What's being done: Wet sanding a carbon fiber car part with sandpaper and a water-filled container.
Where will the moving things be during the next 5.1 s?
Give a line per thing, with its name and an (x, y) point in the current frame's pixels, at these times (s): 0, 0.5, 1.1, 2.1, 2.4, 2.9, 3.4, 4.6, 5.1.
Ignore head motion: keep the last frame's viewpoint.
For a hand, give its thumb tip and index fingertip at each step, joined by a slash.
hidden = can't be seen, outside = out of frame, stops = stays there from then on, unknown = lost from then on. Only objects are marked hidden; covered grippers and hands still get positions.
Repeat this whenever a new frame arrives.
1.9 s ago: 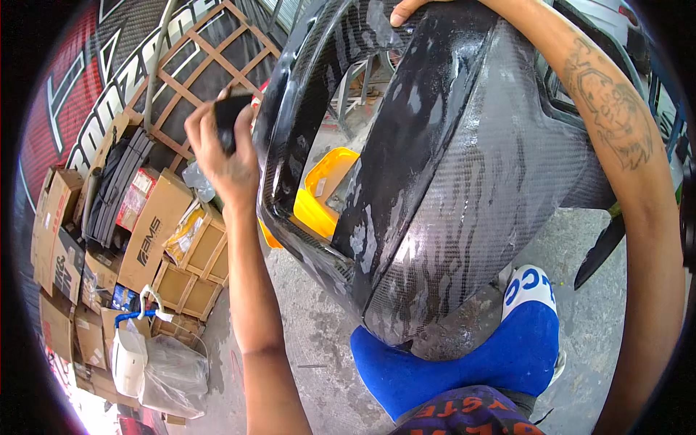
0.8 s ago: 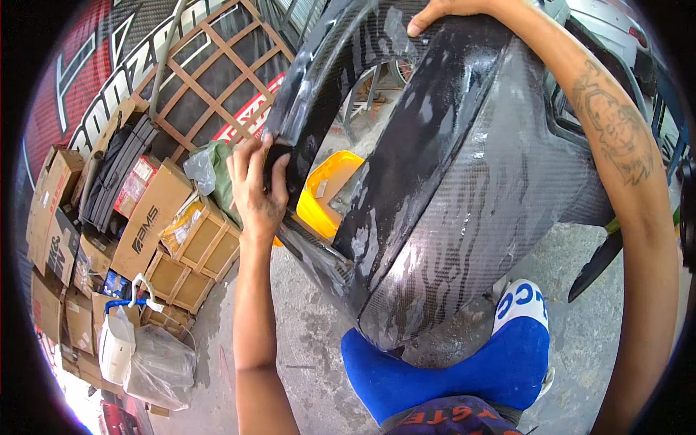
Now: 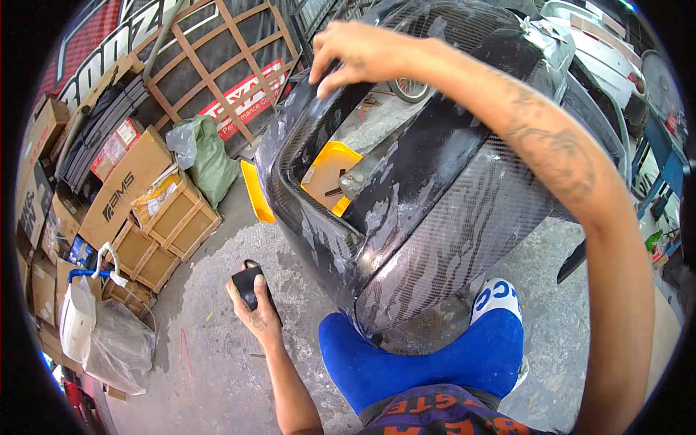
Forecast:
wooden sanding block wrapped in black sandpaper: (249, 286) (244, 273) (322, 100) (233, 97) (253, 265) (283, 312) (218, 193) (277, 149) (348, 221)
left hand: (257, 275)/(246, 271) (254, 262)/(242, 253) (328, 107)/(316, 87) (252, 91)/(239, 84) (259, 257)/(254, 257) (286, 302)/(288, 304) (225, 180)/(229, 185) (286, 145)/(287, 152) (358, 217)/(358, 216)
right hand: (329, 92)/(321, 74) (333, 45)/(338, 33) (349, 10)/(380, 14) (356, 4)/(396, 9) (350, 13)/(383, 16) (368, 22)/(379, 8) (353, 19)/(388, 14) (390, 76)/(395, 57) (383, 45)/(402, 54)

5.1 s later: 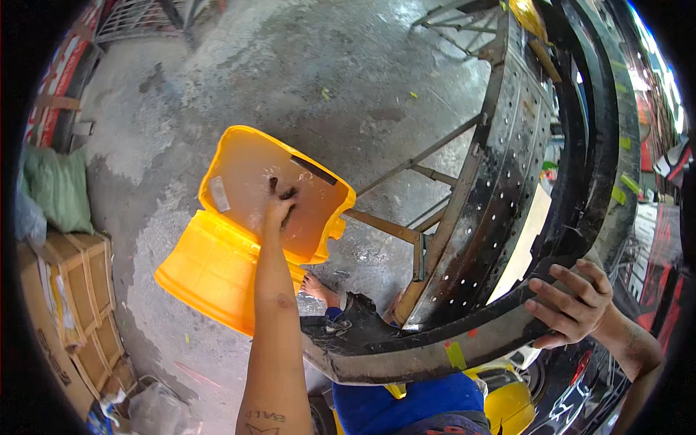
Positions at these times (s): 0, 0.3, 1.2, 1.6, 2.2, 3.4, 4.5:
wooden sanding block wrapped in black sandpaper: (287, 200) (294, 204) (488, 374) (277, 365) (244, 322) (329, 250) (417, 364)
left hand: (298, 193)/(293, 186) (296, 204)/(292, 193) (471, 394)/(493, 367) (292, 376)/(289, 347) (254, 330)/(247, 314) (332, 268)/(335, 250) (394, 375)/(420, 351)
right hand: (527, 348)/(529, 299) (518, 342)/(520, 293) (453, 312)/(508, 296) (404, 343)/(458, 328) (355, 346)/(412, 330) (410, 353)/(453, 341) (413, 338)/(462, 329)

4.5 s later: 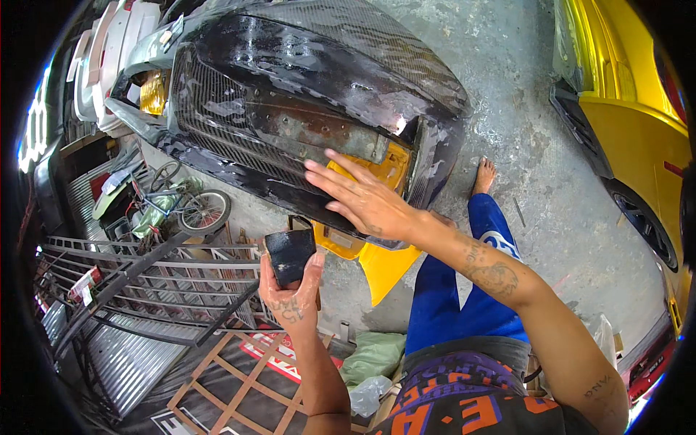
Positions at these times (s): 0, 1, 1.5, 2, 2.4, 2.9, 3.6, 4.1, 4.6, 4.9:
wooden sanding block wrapped in black sandpaper: (290, 256) (397, 229) (380, 226) (386, 266) (322, 263) (288, 274) (282, 228) (289, 180) (332, 193) (341, 195)
left hand: (318, 256)/(294, 244) (388, 239)/(384, 211) (352, 231)/(374, 212) (364, 266)/(387, 249) (320, 279)/(301, 234) (295, 287)/(274, 256) (293, 229)/(272, 212) (303, 185)/(291, 168) (325, 193)/(316, 180) (329, 196)/(320, 182)
right hand: (331, 209)/(309, 174) (403, 220)/(396, 204) (402, 213)/(392, 188) (410, 253)/(396, 233) (361, 220)/(349, 198) (316, 194)/(315, 180) (347, 205)/(352, 185) (331, 202)/(347, 175) (330, 207)/(345, 174) (340, 239)/(344, 168)

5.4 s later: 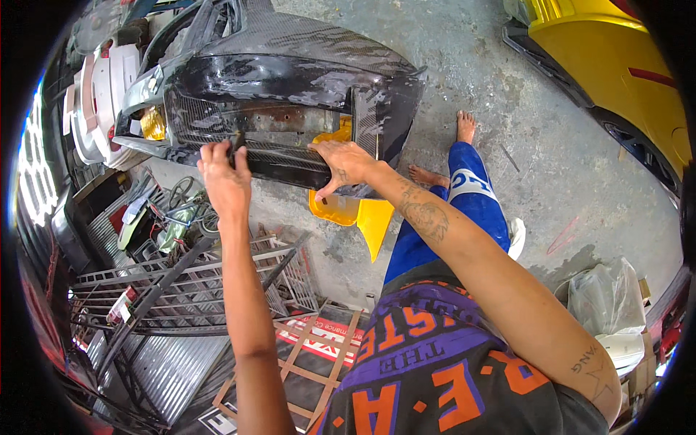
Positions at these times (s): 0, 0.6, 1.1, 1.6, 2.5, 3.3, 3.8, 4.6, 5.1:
wooden sanding block wrapped in black sandpaper: (235, 150) (278, 165) (259, 156) (313, 163) (260, 160) (262, 158) (251, 155) hidden hidden
left hand: (267, 157)/(257, 150) (287, 161)/(277, 152) (278, 154)/(268, 146) (312, 166)/(302, 156) (276, 156)/(263, 149) (271, 154)/(261, 147) (257, 155)/(242, 153) (384, 227)/(380, 232) (366, 154)/(353, 155)
right hand: (319, 201)/(312, 144) (335, 198)/(321, 136) (550, 152)/(559, 154) (513, 125)/(517, 120) (523, 126)/(527, 124) (549, 125)/(551, 125) (545, 112)/(546, 110) (536, 177)/(540, 171) (573, 135)/(572, 126)

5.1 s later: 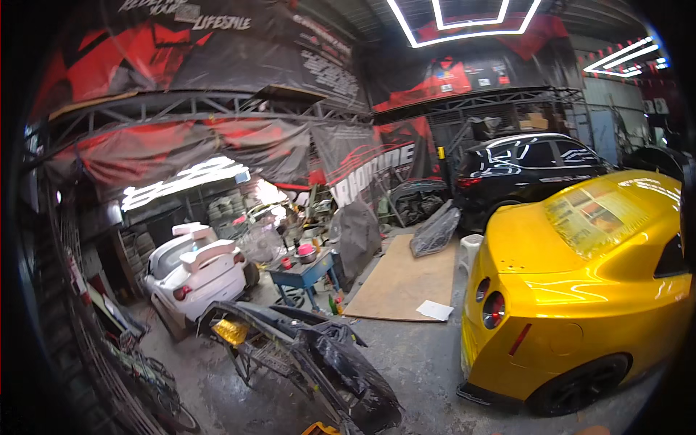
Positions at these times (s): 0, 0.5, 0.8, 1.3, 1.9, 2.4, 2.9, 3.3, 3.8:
left hand: (357, 419)/(347, 422) outside outside outside outside outside outside outside outside
right hand: (494, 415)/(497, 415) outside outside unknown

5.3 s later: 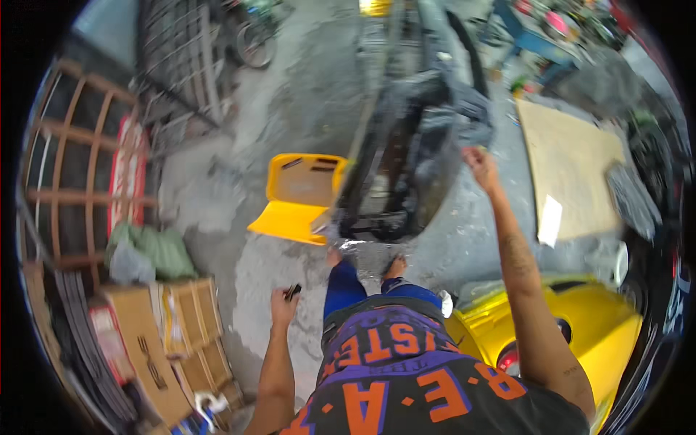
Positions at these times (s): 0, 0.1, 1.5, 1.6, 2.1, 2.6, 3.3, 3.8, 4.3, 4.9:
wooden sanding block wrapped in black sandpaper: (293, 293) (288, 288) (297, 182) (282, 199) (310, 136) (342, 158) (360, 166) (351, 174) (352, 201) (359, 195)
left hand: (296, 303)/(287, 298) (293, 289)/(285, 284) (301, 186)/(297, 178) (283, 200)/(280, 191) (315, 143)/(311, 122) (341, 164)/(345, 145) (353, 172)/(367, 158) (349, 184)/(358, 168) (358, 203)/(346, 189) (362, 194)/(358, 181)
right hand: (456, 166)/(456, 163) (439, 119)/(441, 112) (439, 94)/(448, 79) (422, 91)/(429, 78) (405, 90)/(409, 74) (402, 87)/(407, 72) (403, 86)/(408, 70) (403, 87)/(407, 72) (378, 65)/(382, 64) (391, 61)/(384, 69)

